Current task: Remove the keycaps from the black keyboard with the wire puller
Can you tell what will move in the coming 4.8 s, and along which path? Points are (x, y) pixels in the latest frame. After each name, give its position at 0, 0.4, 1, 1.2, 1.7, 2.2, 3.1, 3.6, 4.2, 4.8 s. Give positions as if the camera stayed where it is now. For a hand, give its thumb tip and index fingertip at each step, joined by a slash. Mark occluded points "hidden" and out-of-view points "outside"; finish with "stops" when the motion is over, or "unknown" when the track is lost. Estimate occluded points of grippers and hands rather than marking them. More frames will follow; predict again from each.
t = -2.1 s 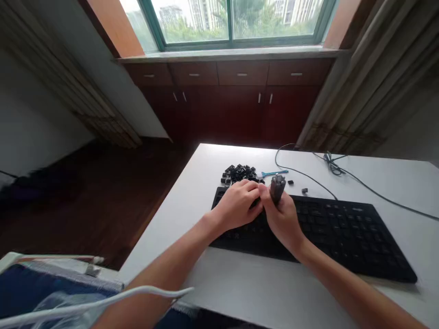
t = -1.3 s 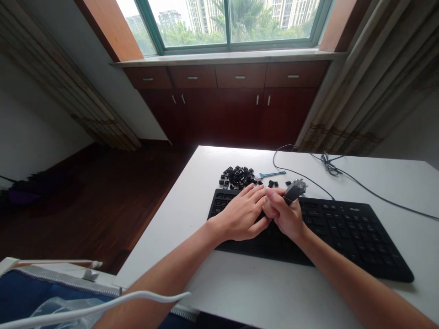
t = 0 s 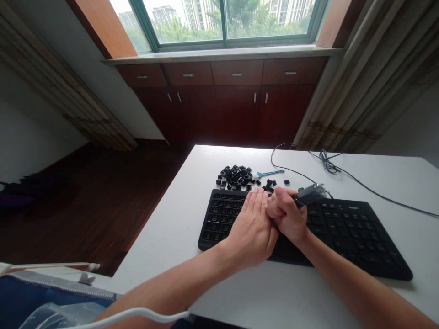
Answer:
wire keycap puller with dark handle: (302, 198) (313, 188) (316, 185) (315, 185) (311, 184) (298, 183) (277, 201) (281, 191) (293, 209) (308, 203)
left hand: (275, 226)/(274, 195) (277, 226)/(274, 202) (257, 195)/(259, 193) (247, 183)/(248, 181) (267, 208)/(269, 201) (269, 269)/(277, 205) (273, 260)/(279, 198) (272, 253)/(274, 203) (270, 231)/(281, 203) (279, 235)/(280, 201)
right hand: (278, 187)/(284, 215) (287, 179)/(299, 203) (289, 176)/(301, 199) (289, 176)/(300, 199) (286, 175)/(297, 196) (277, 180)/(287, 200) (260, 201)/(259, 209) (264, 192)/(274, 212) (267, 202)/(276, 228) (282, 193)/(292, 223)

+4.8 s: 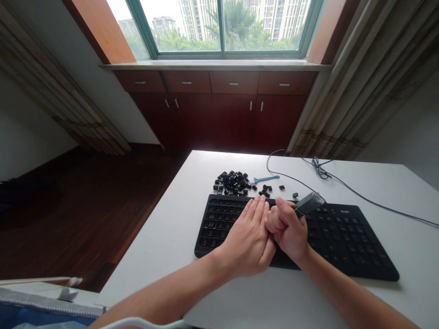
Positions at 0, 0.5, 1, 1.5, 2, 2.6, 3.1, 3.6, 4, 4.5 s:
wire keycap puller with dark handle: (303, 207) (313, 209) (312, 194) (309, 192) (307, 192) (287, 198) (284, 206) (291, 217) (302, 217) (317, 202)
left hand: (275, 240)/(276, 206) (276, 238)/(276, 206) (274, 248)/(270, 234) (245, 191)/(247, 185) (244, 192)/(246, 187) (259, 217)/(252, 216) (252, 225)/(255, 220) (270, 249)/(280, 214) (276, 252)/(275, 215) (280, 250)/(275, 214)
right hand: (278, 198)/(288, 228) (286, 195)/(295, 224) (285, 188)/(298, 211) (286, 185)/(296, 206) (286, 185)/(293, 202) (269, 195)/(276, 214) (261, 209)/(273, 226) (264, 211)/(275, 241) (273, 209)/(286, 238) (286, 197)/(302, 223)

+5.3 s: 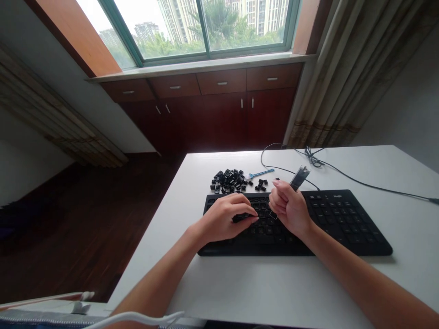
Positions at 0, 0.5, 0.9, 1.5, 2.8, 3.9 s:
wire keycap puller with dark handle: (296, 183) (298, 177) (299, 174) (300, 179) (314, 179) (296, 182)
left hand: (255, 218)/(258, 217) (230, 187)/(234, 183) (241, 196)/(246, 190) (254, 214)/(260, 206) (256, 215)/(262, 208) (263, 229)/(271, 216)
right hand: (272, 181)/(288, 199) (279, 178)/(289, 193) (282, 170)/(288, 183) (296, 171)/(291, 178) (305, 168)/(304, 179) (282, 176)/(286, 193)

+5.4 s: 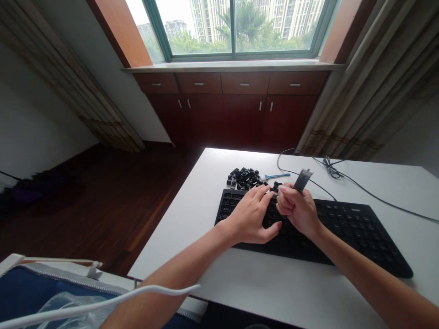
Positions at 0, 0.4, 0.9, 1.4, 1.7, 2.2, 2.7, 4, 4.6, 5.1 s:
wire keycap puller with dark handle: (300, 185) (310, 186) (302, 187) (302, 183) (298, 196) (316, 197) (326, 204) (330, 191) (322, 184) hidden
left hand: (281, 225)/(279, 192) (284, 220)/(289, 215) (284, 217)/(288, 217) (281, 220)/(287, 216) (277, 224)/(279, 196) (290, 222)/(292, 193) (292, 223)/(294, 201) (239, 178)/(240, 175) (260, 195)/(264, 191) (280, 199)/(286, 190)
right hand: (282, 186)/(295, 201) (293, 180)/(300, 198) (287, 185)/(292, 203) (283, 185)/(295, 200) (280, 194)/(288, 210) (292, 192)/(298, 213) (299, 197)/(308, 218) (305, 186)/(315, 205) (303, 177)/(308, 195) unknown

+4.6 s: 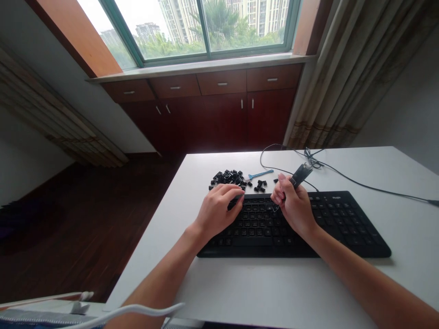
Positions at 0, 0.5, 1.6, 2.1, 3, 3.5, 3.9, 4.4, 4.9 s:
wire keycap puller with dark handle: (297, 179) hidden (288, 180) (292, 194) (315, 175) (307, 176) stops
left hand: (241, 198)/(245, 194) (262, 199)/(267, 189) (265, 211)/(266, 198) (272, 209)/(274, 191) (267, 208)/(271, 203) (235, 182)/(236, 179) (229, 180)/(231, 176) (232, 182)/(234, 178) (265, 219)/(267, 199)

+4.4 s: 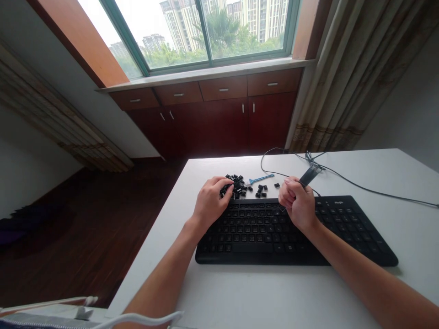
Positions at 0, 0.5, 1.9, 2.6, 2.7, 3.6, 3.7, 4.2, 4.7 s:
wire keycap puller with dark handle: (306, 179) (303, 180) (323, 184) (323, 184) (324, 184) (325, 183) (326, 184) (325, 185) (321, 187)
left hand: (233, 187)/(235, 183) (266, 225)/(268, 205) (262, 216)/(265, 205) (265, 218)/(266, 207) stops
right hand: (283, 180)/(295, 195) (282, 179)/(293, 194) (310, 173)/(308, 187) (305, 179)/(316, 200) (305, 179)/(316, 199) (307, 178)/(318, 196) (307, 179)/(318, 197) (305, 181)/(317, 200) (302, 183)/(314, 202)

